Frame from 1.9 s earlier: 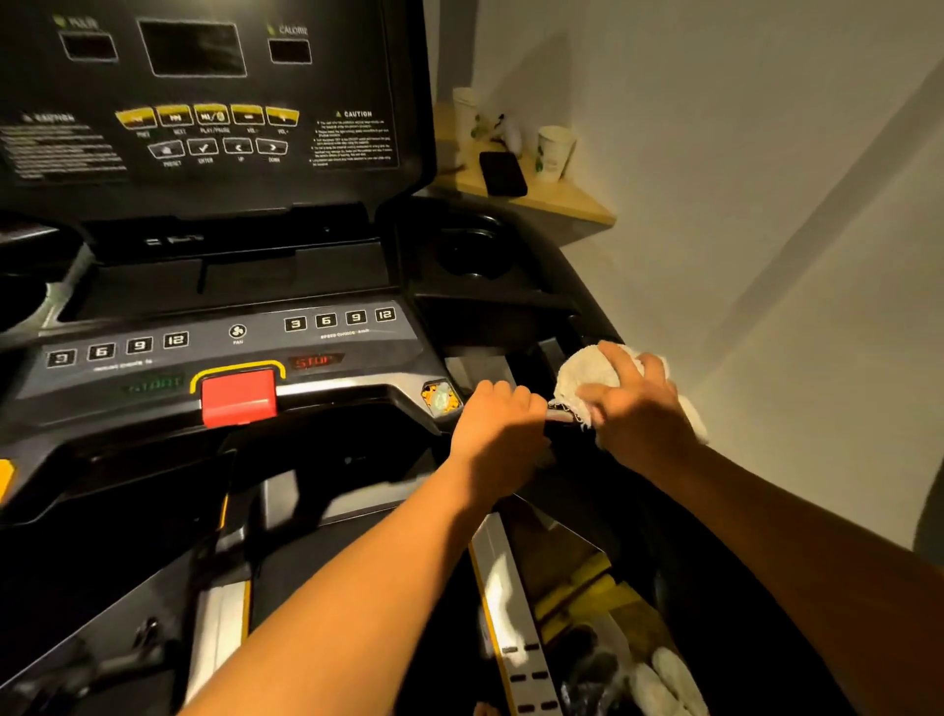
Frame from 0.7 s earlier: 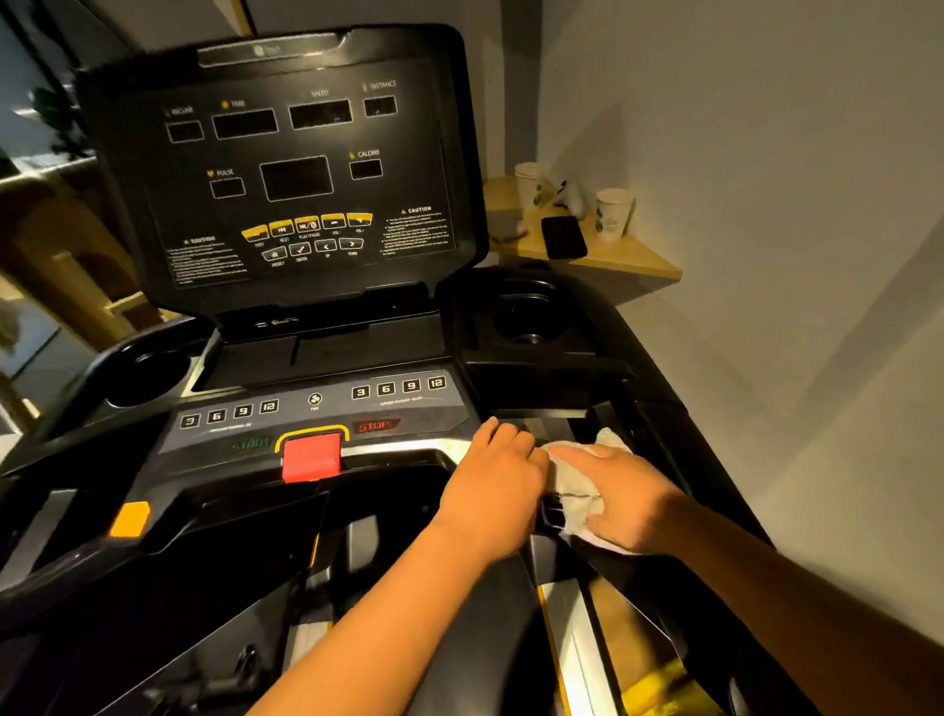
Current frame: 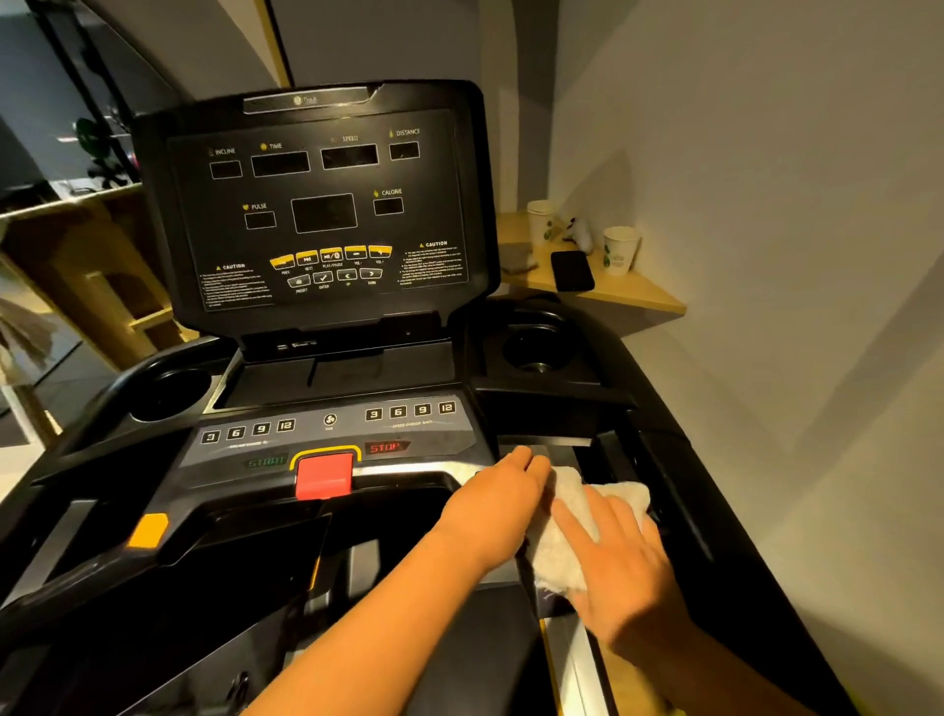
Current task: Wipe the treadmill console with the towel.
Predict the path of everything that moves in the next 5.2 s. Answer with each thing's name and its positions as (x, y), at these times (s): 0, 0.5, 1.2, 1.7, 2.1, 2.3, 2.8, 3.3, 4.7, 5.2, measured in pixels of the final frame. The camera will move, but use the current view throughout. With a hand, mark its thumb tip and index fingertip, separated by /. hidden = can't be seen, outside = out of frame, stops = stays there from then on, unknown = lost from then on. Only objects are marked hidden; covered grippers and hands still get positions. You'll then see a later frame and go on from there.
white frayed towel: (575, 526) (572, 501) (591, 519) (654, 425) (649, 434) (658, 433) (640, 444) (700, 469) (650, 476) (646, 445)
left hand: (512, 510)/(540, 469) (522, 515)/(550, 473) (532, 509)/(550, 478) (534, 510)/(553, 478) (542, 507)/(561, 472) (538, 516)/(559, 478) (535, 517)/(552, 481) (575, 537)/(580, 483) (591, 535)/(606, 495) (634, 536)/(619, 490)
right hand: (562, 593)/(564, 500) (550, 552)/(546, 490) (612, 534)/(587, 475) (686, 459)/(649, 403) (636, 478)/(607, 438) (638, 486)/(614, 448) (645, 483)/(621, 446) (691, 507)/(702, 490) (646, 488)/(661, 440) (630, 471)/(688, 417)

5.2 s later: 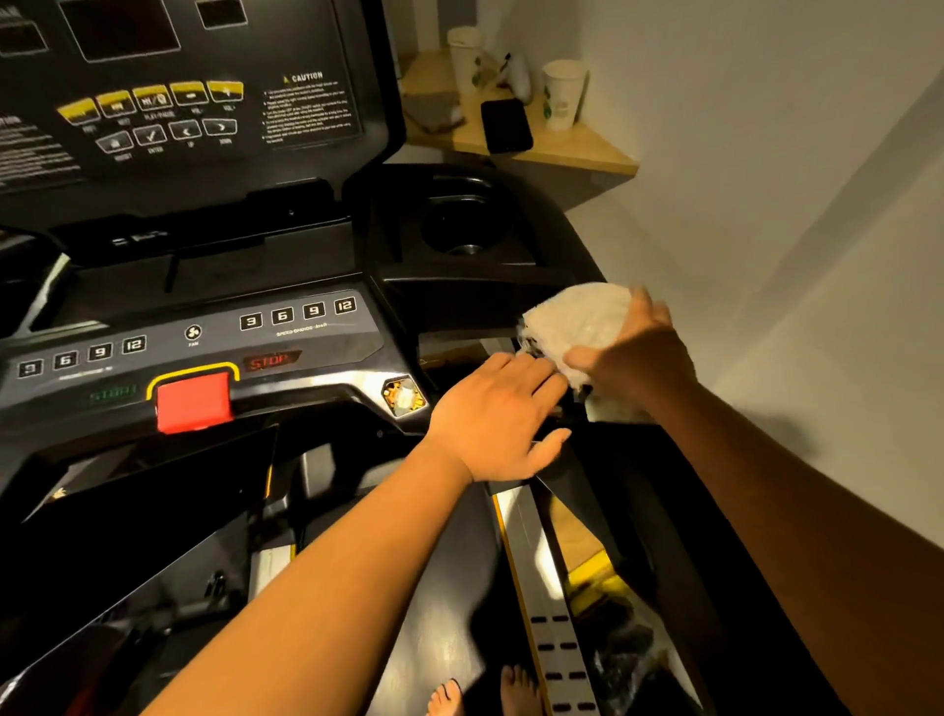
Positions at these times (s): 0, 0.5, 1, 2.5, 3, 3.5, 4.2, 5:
white frayed towel: (584, 331) (589, 348) (581, 324) (604, 348) (600, 263) (678, 383) (564, 306) (625, 422)
left hand: (566, 431)/(553, 383) (580, 419)/(563, 353) (574, 412)/(551, 373) (577, 418)/(558, 375) (573, 418)/(551, 379) (579, 414)/(557, 367) (564, 421)/(548, 395) (566, 427)/(544, 400)
right hand: (566, 361)/(631, 295) (575, 352)/(613, 300) (555, 344)/(616, 283) (586, 357)/(636, 338) (592, 266)/(582, 271) (688, 355)/(675, 395) (547, 343)/(587, 277) (609, 442)/(637, 370)

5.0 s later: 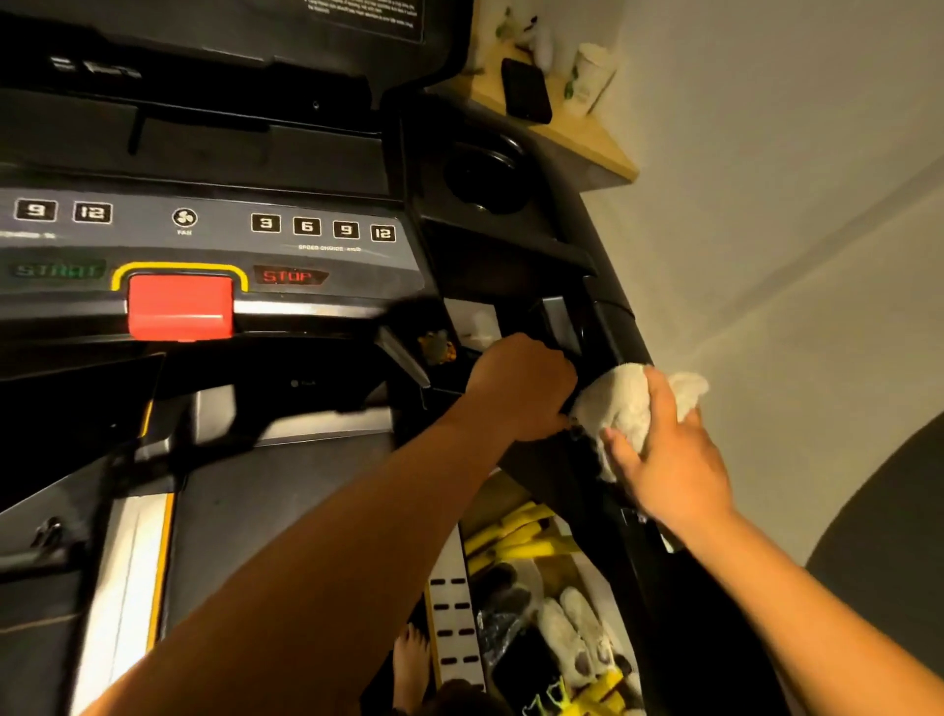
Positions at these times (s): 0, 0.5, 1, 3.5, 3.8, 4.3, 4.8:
white frayed towel: (625, 407) (605, 285) (707, 456) (695, 480) (735, 598) outside outside
left hand: (575, 404)/(552, 375) (580, 410)/(552, 377) (593, 416)/(603, 344) (696, 429)/(697, 359) (701, 448)/(681, 392) (786, 668)/(719, 605) (849, 653)/(815, 605)
right hand: (609, 423)/(644, 362) (599, 274)/(624, 261) (726, 456)/(685, 471) (720, 487)/(665, 466) (772, 602)/(704, 567) outside (714, 673)/(754, 628)

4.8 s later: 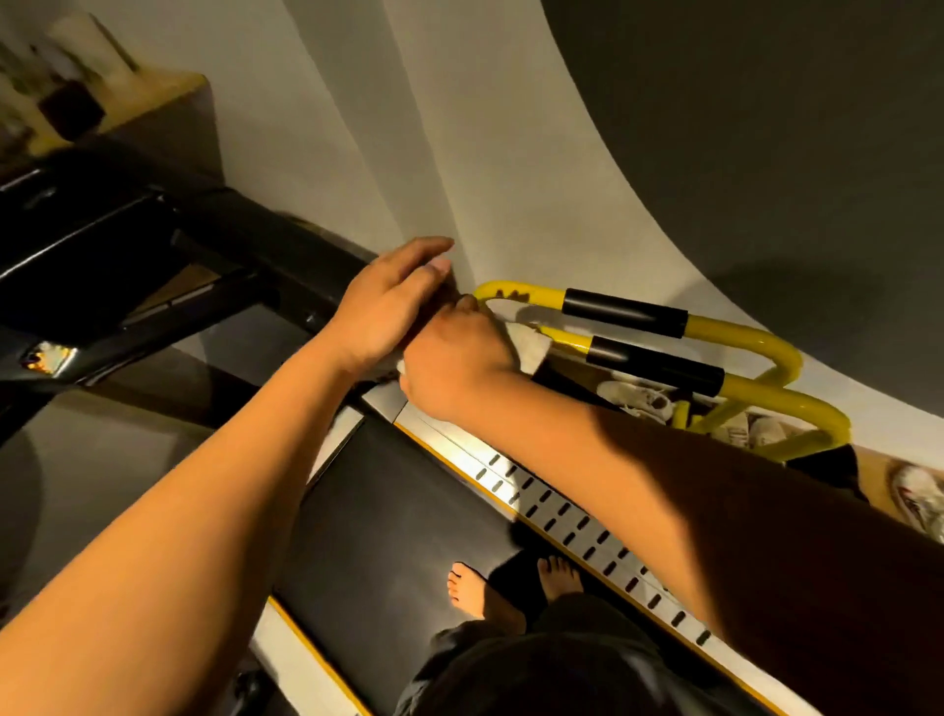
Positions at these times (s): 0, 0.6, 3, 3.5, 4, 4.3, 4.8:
white frayed towel: (522, 345) (547, 364) (347, 268) (605, 409) (710, 436) (678, 444) (388, 332)
left hand: (436, 259)/(445, 247) (483, 396)/(483, 341) (423, 301)/(395, 266) (689, 485)/(689, 466) (704, 569)/(698, 550) (619, 493)/(684, 489) (423, 404)/(425, 358)
right hand: (413, 359)/(438, 303) (520, 436)/(529, 379) (478, 211)/(482, 213) (689, 394)/(668, 423) (739, 535)/(724, 504) (671, 517)/(690, 442) (436, 384)/(383, 311)

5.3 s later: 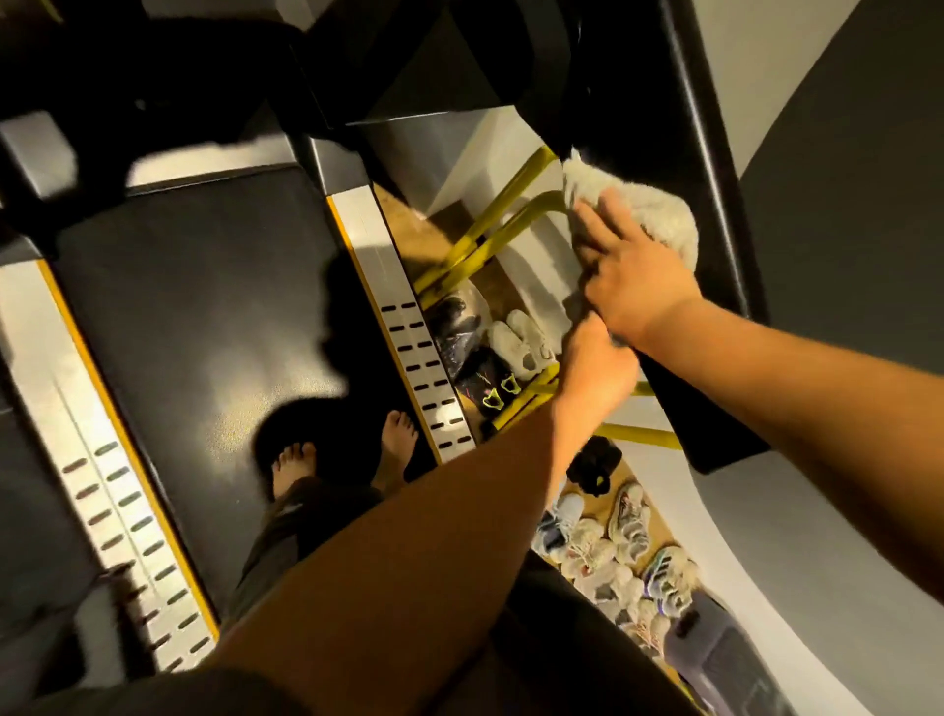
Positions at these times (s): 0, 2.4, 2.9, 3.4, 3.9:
white frayed towel: (640, 224) hidden hidden (701, 319) (665, 195)
left hand: (617, 351)/(619, 327) (742, 229)/(797, 153) (751, 210)/(793, 123) (791, 189)/(720, 173) (694, 153)/(709, 84)

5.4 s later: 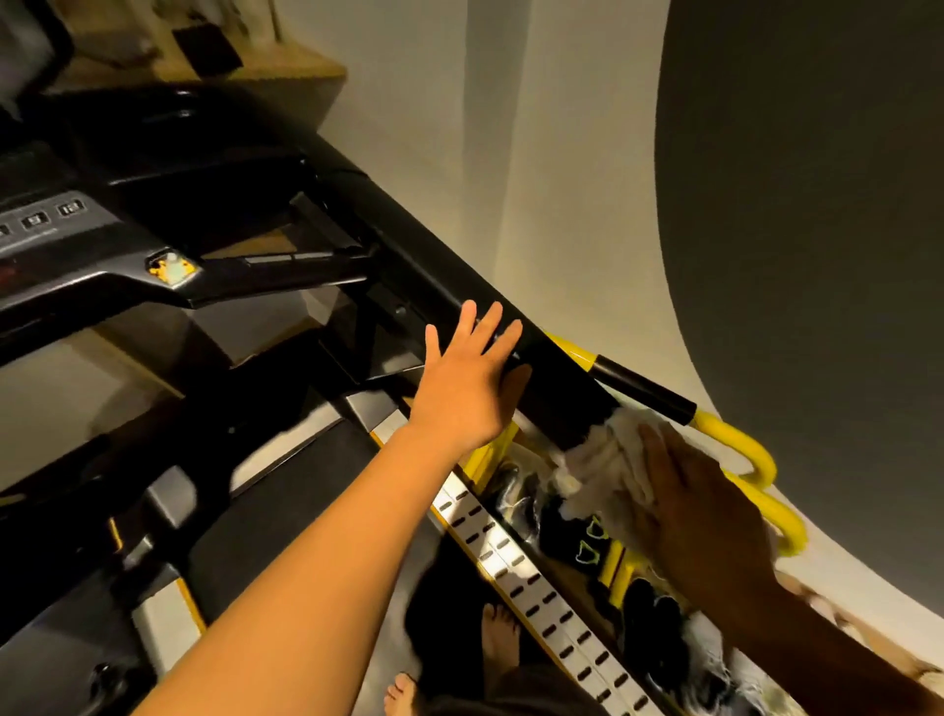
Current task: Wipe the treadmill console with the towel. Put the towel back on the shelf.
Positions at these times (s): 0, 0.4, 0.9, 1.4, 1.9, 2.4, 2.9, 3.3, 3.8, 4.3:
white frayed towel: (617, 469) (475, 377) (278, 398) (169, 421) (72, 528) (120, 607) (25, 619) outside outside outside
left hand: (524, 366)/(516, 317) (444, 314)/(476, 327) (151, 392)/(237, 362) (17, 488)/(77, 429) (90, 467)/(94, 365) outside/(82, 531) outside outside unknown
right hand: (628, 478)/(646, 424) (467, 339)/(460, 328) (287, 307)/(264, 308) (276, 288)/(244, 282) (229, 516)/(203, 398) (31, 516)/(34, 502) (66, 549)/(5, 487) outside outside unknown

